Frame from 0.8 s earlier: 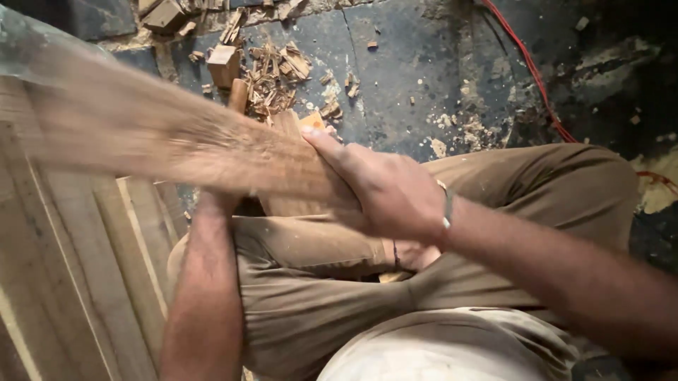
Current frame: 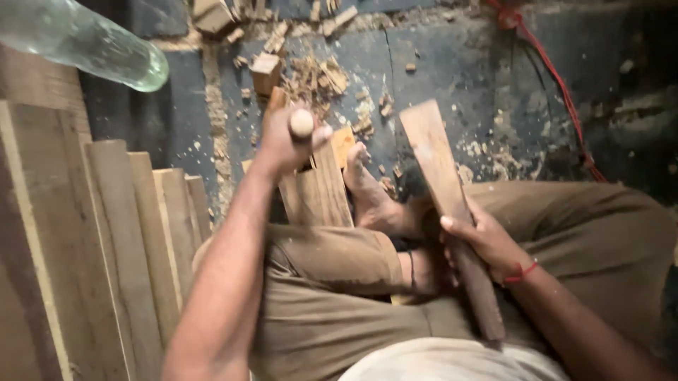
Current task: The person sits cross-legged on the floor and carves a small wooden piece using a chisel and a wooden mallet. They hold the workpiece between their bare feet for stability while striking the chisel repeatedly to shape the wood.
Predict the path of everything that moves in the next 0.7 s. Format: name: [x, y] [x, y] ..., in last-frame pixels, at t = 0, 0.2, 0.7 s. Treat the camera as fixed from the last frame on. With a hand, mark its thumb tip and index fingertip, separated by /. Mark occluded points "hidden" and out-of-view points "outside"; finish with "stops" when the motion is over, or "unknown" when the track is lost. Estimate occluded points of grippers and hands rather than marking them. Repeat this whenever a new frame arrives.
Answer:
long flat wooden mallet: [452, 215] [451, 221] [452, 245]
chisel with round wooden handle: [302, 129] [274, 148] [273, 145]
left hand: [331, 138]/[316, 133] [304, 146]/[288, 143] [309, 138]/[292, 134]
right hand: [443, 226]/[443, 199] [443, 229]/[445, 204] [336, 178]/[346, 114]

